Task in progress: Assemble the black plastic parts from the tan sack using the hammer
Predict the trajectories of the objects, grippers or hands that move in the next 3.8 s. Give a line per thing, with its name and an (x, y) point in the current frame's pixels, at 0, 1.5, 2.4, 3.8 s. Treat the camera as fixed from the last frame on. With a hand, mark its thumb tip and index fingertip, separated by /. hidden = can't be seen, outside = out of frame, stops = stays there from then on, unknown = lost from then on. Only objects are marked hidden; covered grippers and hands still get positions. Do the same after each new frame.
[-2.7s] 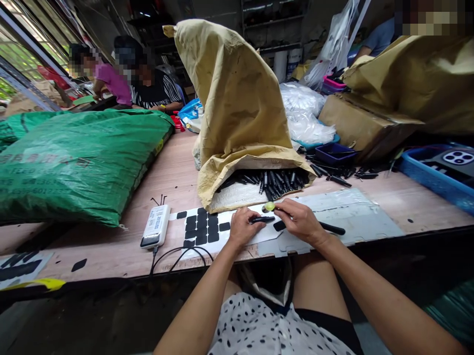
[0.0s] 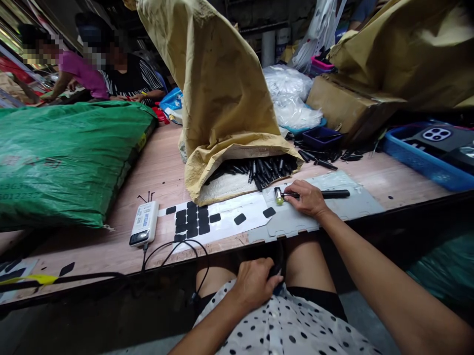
small hammer with black handle: (312, 195) (312, 195) (288, 203) (313, 192)
left hand: (276, 272)/(271, 269) (250, 210)/(248, 205) (248, 210)/(246, 206) (253, 217)/(252, 214)
right hand: (285, 196)/(285, 194) (287, 196)/(286, 194) (259, 200)/(252, 198) (289, 191)/(287, 189)

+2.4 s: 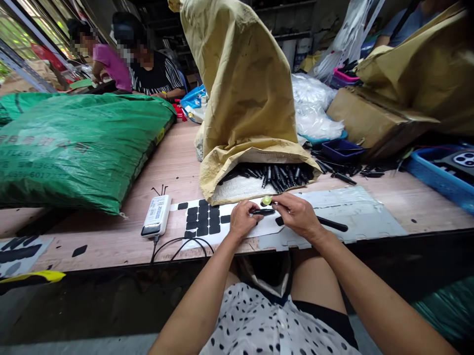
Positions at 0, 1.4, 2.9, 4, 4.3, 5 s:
small hammer with black handle: (305, 214) (330, 205) (331, 205) (299, 221) (307, 221) (327, 205)
black plastic pen-shaped part: hidden hidden (264, 203) (257, 212) stops
left hand: (259, 216)/(259, 211) (266, 223)/(265, 220) (257, 210)/(258, 205) (262, 215)/(261, 211) stops
right hand: (274, 207)/(267, 204) (303, 202)/(301, 199) (304, 202)/(304, 200) (272, 211)/(265, 208) (279, 210)/(273, 207) (301, 204)/(299, 202)

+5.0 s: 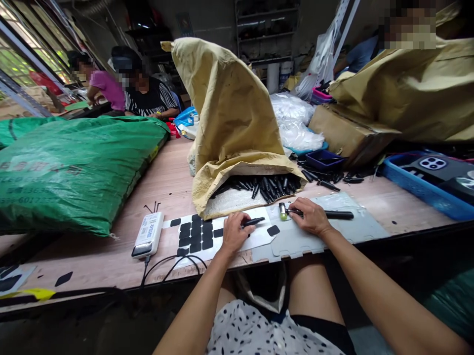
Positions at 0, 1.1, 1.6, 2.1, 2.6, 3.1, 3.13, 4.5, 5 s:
small hammer with black handle: (316, 213) (319, 214) (318, 212) (317, 213) (317, 213) (317, 214) (316, 214) (298, 238) (299, 236)
black plastic pen-shaped part: hidden hidden hidden hidden hidden (246, 198) (253, 202) (253, 229) (254, 228)
left hand: (253, 225)/(251, 221) (220, 183)/(207, 182) unknown
right hand: (292, 213)/(290, 211) (293, 214)/(291, 211) (293, 213)/(291, 211) (293, 213)/(291, 211) (292, 213)/(292, 211) (292, 213)/(292, 211) (292, 213)/(292, 211) (272, 227)/(264, 220) (271, 225)/(264, 218)

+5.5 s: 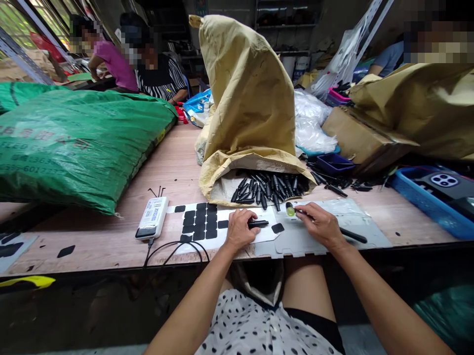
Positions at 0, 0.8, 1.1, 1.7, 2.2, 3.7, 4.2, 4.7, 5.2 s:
small hammer with black handle: (327, 225) (329, 221) (329, 220) (329, 221) (330, 221) (313, 234) (329, 222) stops
black plastic pen-shaped part: (258, 224) (274, 243) (269, 281) hidden hidden hidden hidden hidden hidden
black plastic pen-shaped part: hidden hidden hidden (246, 200) (257, 224) (258, 225) (257, 225) (269, 243) hidden
left hand: (258, 228)/(257, 221) (275, 249)/(275, 244) (270, 289)/(270, 281) (249, 203)/(247, 196) (258, 227)/(258, 222) (260, 229)/(259, 223) (258, 228)/(257, 223) (271, 250)/(269, 244) (285, 291)/(286, 283)
right hand: (299, 214)/(295, 209) (303, 215)/(301, 213) (303, 215)/(301, 213) (303, 215)/(301, 213) (303, 215)/(301, 213) (286, 223)/(279, 217) (304, 218)/(300, 215) stops

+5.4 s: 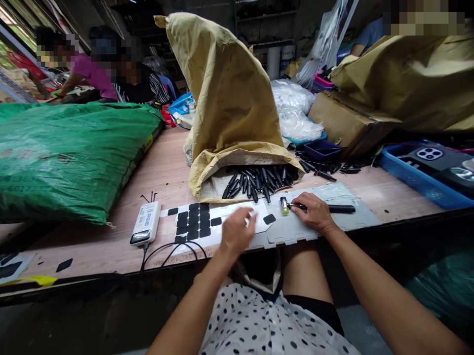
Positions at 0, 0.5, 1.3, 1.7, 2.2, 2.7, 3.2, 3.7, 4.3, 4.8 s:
small hammer with black handle: (318, 207) (318, 208) (309, 211) (290, 220) (301, 218) (329, 209) stops
black plastic pen-shaped part: hidden (219, 186) (256, 217) (254, 217) (256, 217) (256, 218) (256, 218) (256, 218) (267, 272) hidden
left hand: (254, 216)/(254, 215) (225, 190)/(223, 190) (256, 221)/(255, 216) (256, 221)/(254, 217) (256, 221)/(255, 216) (253, 224)/(254, 215) (251, 223)/(255, 216) (252, 223)/(255, 217) (266, 280)/(268, 274) (240, 193)/(238, 193)
right hand: (294, 207)/(293, 206) (294, 207)/(293, 206) (287, 206)/(280, 201) (266, 214)/(257, 211) (276, 210)/(268, 207) (302, 200)/(297, 196) stops

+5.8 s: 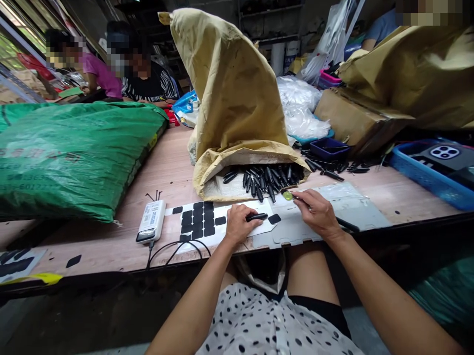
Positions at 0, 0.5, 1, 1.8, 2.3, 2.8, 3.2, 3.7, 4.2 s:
small hammer with black handle: (321, 212) (295, 225) (311, 218) (329, 210) (329, 210) (329, 209) (329, 209) (329, 209) (301, 217)
black plastic pen-shaped part: (257, 217) (253, 218) (258, 217) (256, 216) (272, 271) hidden hidden hidden hidden
black plastic pen-shaped part: (230, 178) (230, 178) (230, 178) (230, 178) (230, 178) (230, 178) (231, 178) (258, 214) (258, 217)
left hand: (261, 222)/(257, 215) (260, 221)/(257, 215) (260, 222)/(257, 216) (259, 220)/(257, 216) (274, 279)/(274, 272) (239, 182)/(237, 180) (233, 183)/(230, 181) (257, 219)/(255, 214) (259, 220)/(256, 215)
right hand: (297, 201)/(289, 196) (271, 216)/(262, 213) (287, 208)/(279, 204) (303, 206)/(300, 203) (303, 206)/(300, 203) (303, 206)/(300, 203) (303, 206)/(301, 204) (303, 206)/(300, 203) (279, 208)/(270, 204)

